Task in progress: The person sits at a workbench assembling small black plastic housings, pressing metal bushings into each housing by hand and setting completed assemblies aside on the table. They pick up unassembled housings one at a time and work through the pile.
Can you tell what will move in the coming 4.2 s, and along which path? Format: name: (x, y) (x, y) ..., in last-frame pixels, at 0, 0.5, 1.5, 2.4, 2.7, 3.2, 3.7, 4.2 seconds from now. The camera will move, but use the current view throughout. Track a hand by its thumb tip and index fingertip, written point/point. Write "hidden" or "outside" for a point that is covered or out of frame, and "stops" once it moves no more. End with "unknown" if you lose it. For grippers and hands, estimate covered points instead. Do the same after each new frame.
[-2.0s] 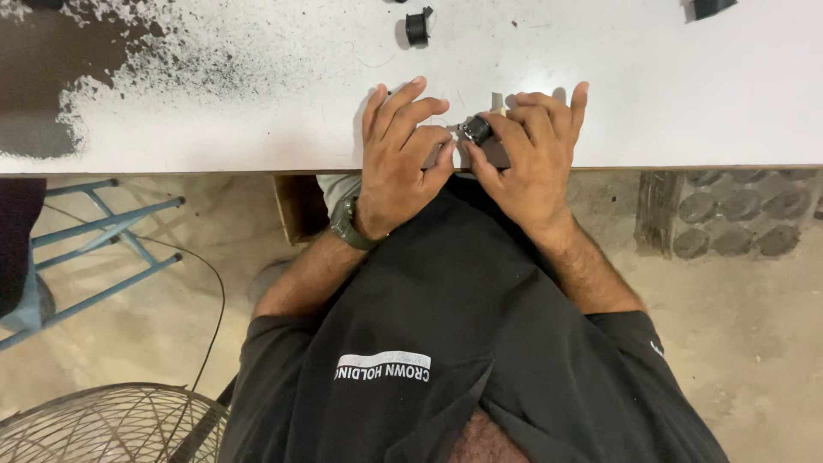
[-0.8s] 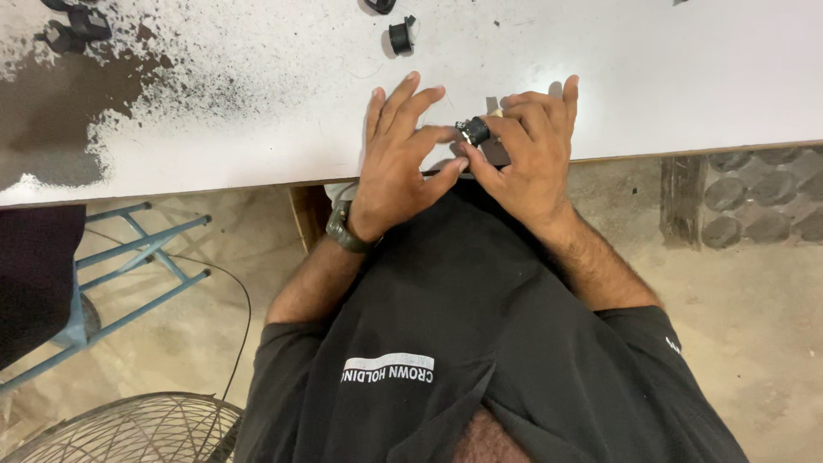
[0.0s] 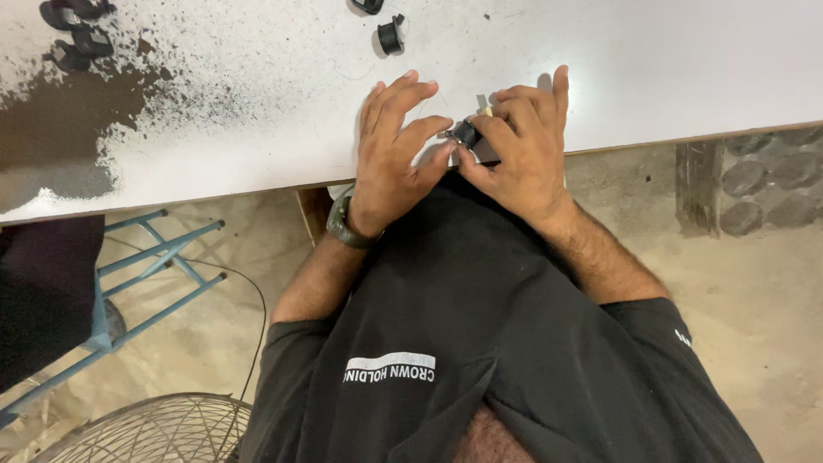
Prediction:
small blade with taped grip: (485, 108) (484, 111) (494, 162) (611, 69) (531, 101) (492, 101) (534, 110) (493, 158)
black plastic housing: (464, 132) (463, 134) (474, 133) outside outside stops
black plastic housing: (390, 36) (390, 36) (390, 36) (386, 32) (425, 89) (464, 127) stops
left hand: (447, 143)/(444, 131) (439, 146)/(438, 140) (453, 144)/(448, 137) (413, 66)/(376, 46) (434, 105)/(428, 71) (447, 140)/(456, 104) (449, 146)/(448, 135) (452, 148)/(452, 137)
right hand: (460, 148)/(475, 124) (458, 147)/(474, 125) (491, 156)/(498, 152) (604, 79)/(627, 65) (530, 123)/(517, 115) (474, 145)/(478, 115) (511, 136)/(516, 122) (484, 152)/(486, 143)

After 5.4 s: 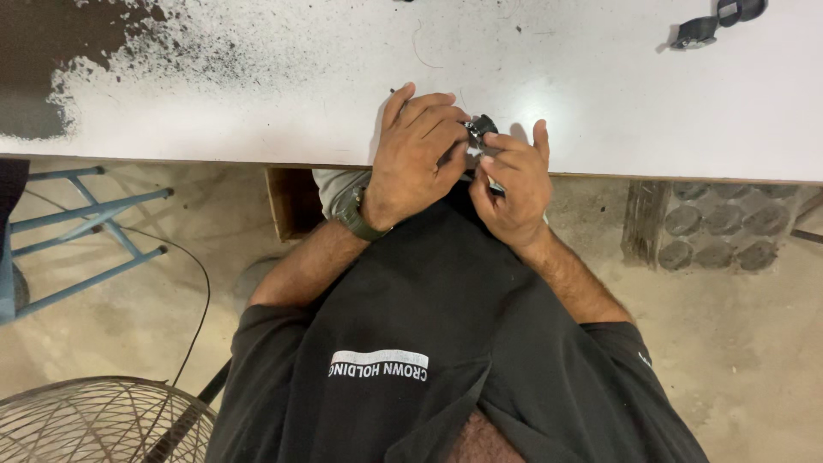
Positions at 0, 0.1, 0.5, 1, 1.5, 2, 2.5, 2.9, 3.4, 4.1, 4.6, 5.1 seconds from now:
small blade with taped grip: (489, 177) (489, 176) (497, 157) (509, 108) (502, 115) (494, 117) (512, 112) (495, 178) (498, 176) (586, 106) (488, 94) (497, 112)
black plastic housing: (481, 129) (482, 130) (480, 124) (482, 126) (477, 134) (472, 139) (477, 136) (486, 141) (492, 137) (734, 44) stops
black plastic housing: outside outside outside outside outside outside outside outside outside (413, 22) (436, 126) (473, 139)
left hand: (461, 145)/(461, 140) (461, 145)/(462, 139) (450, 129)/(452, 116) (461, 129)/(459, 124) (455, 145)/(457, 142) (457, 150)/(457, 148) (455, 144)/(448, 136) (463, 150)/(456, 144) (470, 154)/(463, 147) (420, 38)/(407, 11) (420, 129)/(435, 117) (444, 162)/(455, 153)
right hand: (484, 162)/(487, 163) (484, 159)/(486, 161) (492, 157)/(490, 160) (472, 141)/(491, 117) (469, 152)/(485, 126) (466, 155)/(481, 129) (481, 151)/(494, 130) (485, 172)/(493, 164) (494, 163)/(493, 155) (574, 126)/(576, 113) (461, 149)/(467, 108) (463, 150)/(487, 124)

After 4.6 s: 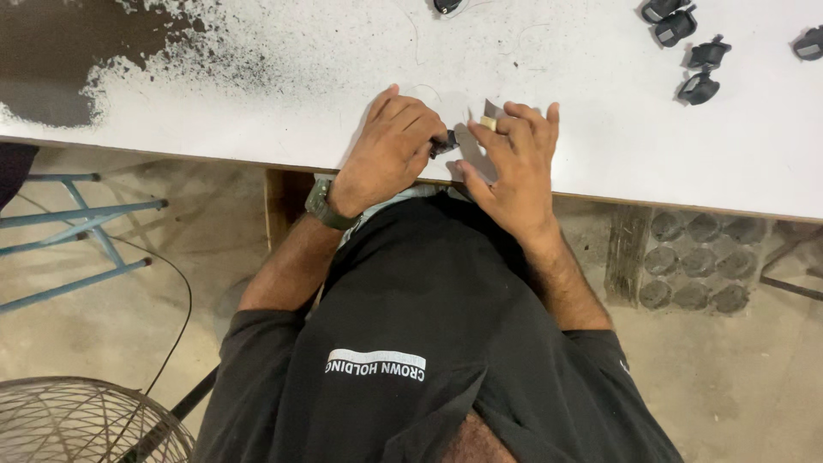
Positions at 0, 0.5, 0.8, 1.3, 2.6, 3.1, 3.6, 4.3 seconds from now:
small blade with taped grip: (490, 120) (496, 137) (517, 137) (490, 192) (479, 187) (483, 195) (539, 132) (492, 138)
black plastic housing: (442, 143) (475, 156) (475, 153) (477, 155) (475, 155) (473, 154) (475, 150) (471, 160)
left hand: (426, 147)/(441, 136) (447, 176)/(458, 168) (449, 184)/(446, 166) (461, 173)/(461, 164) (461, 167)/(460, 163) (459, 170)/(460, 163) (454, 162)/(467, 129) (453, 168)/(459, 140)
right hand: (463, 167)/(471, 130) (464, 169)/(487, 147) (477, 178)/(497, 153) (480, 185)/(486, 176) (477, 189)/(479, 189) (477, 180)/(473, 174) (508, 167)/(516, 147) (465, 175)/(481, 152)

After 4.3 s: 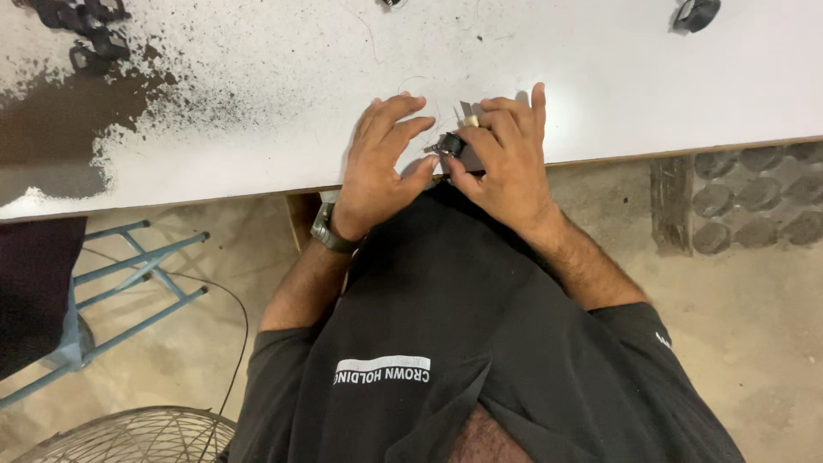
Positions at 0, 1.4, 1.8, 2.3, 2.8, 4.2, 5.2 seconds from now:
small blade with taped grip: (469, 117) (469, 123) (472, 122) (473, 172) (478, 182) (491, 115) (486, 159)
black plastic housing: (450, 145) (449, 150) (451, 148) (456, 145) (461, 143) outside outside
black plastic housing: (390, 3) hidden hidden hidden hidden (464, 145) (456, 142)
left hand: (433, 158)/(431, 128) (429, 157)/(424, 152) (430, 158)/(422, 153) (441, 156)/(431, 154) (446, 158)/(435, 155) (455, 160)/(461, 135) (448, 162)/(443, 151)
right hand: (451, 161)/(460, 134) (454, 164)/(458, 139) (456, 164)/(460, 138) (470, 174)/(473, 164) (471, 172)/(466, 164) (472, 162)/(476, 127) (481, 165)/(485, 155)

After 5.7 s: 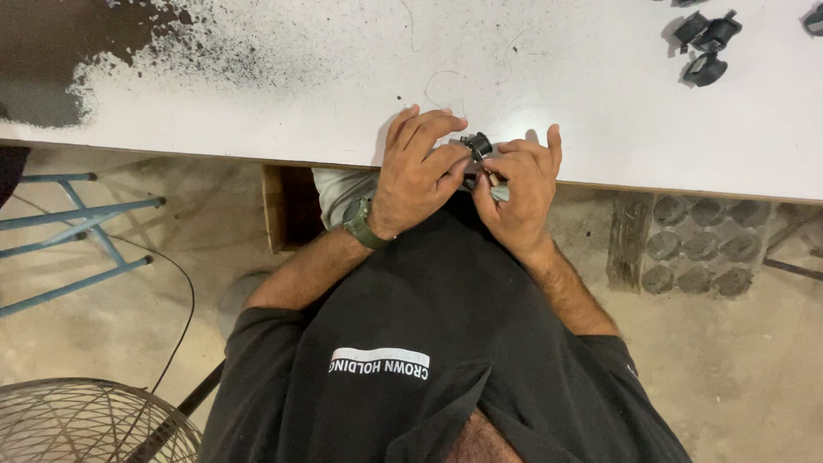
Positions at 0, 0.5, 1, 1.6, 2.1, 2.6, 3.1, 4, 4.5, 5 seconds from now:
small blade with taped grip: (492, 179) (490, 182) (490, 182) (485, 178) (518, 127) (509, 130) (505, 133) (486, 188) (491, 188) (563, 116)
left hand: (461, 163)/(463, 154) (466, 168)/(467, 161) (458, 157)/(457, 154) (457, 158)/(458, 156) (470, 130)/(460, 134) (460, 149)/(461, 141) (455, 160)/(460, 153) (463, 159)/(457, 151) (467, 160)/(461, 155) outside
right hand: (483, 171)/(490, 164) (479, 170)/(485, 166) (481, 172)/(486, 171) (479, 165)/(480, 165) (476, 158)/(496, 138) (472, 161)/(488, 144) (471, 164)/(487, 147) (480, 179)/(487, 174) (483, 171)/(485, 167) (561, 130)/(572, 122)

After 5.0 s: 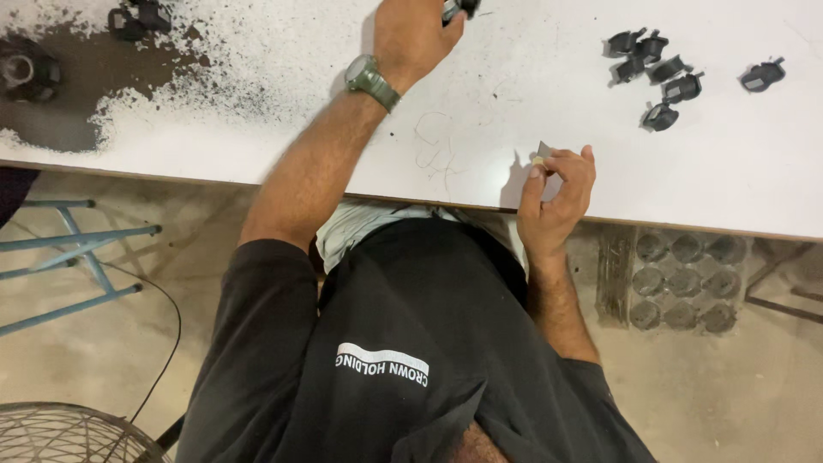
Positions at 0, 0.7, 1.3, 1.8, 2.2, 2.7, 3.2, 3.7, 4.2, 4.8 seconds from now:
small blade with taped grip: (540, 157) (514, 153) (377, 246) (492, 164) (490, 171) (490, 171) (475, 213) stops
black plastic housing: (460, 8) (432, 136) (274, 106) (464, 182) stops
left hand: (470, 9)/(448, 1) (438, 148)/(428, 127) (282, 122)/(265, 102) (454, 194)/(462, 180) (442, 195)/(448, 184) (443, 195)/(448, 185) (448, 194)/(449, 185) stops
right hand: (539, 169)/(548, 162) (511, 168)/(533, 143) (375, 258)/(379, 249) (468, 208)/(482, 177) (462, 198)/(482, 182) (459, 196)/(481, 184) (468, 208)/(475, 204) stops

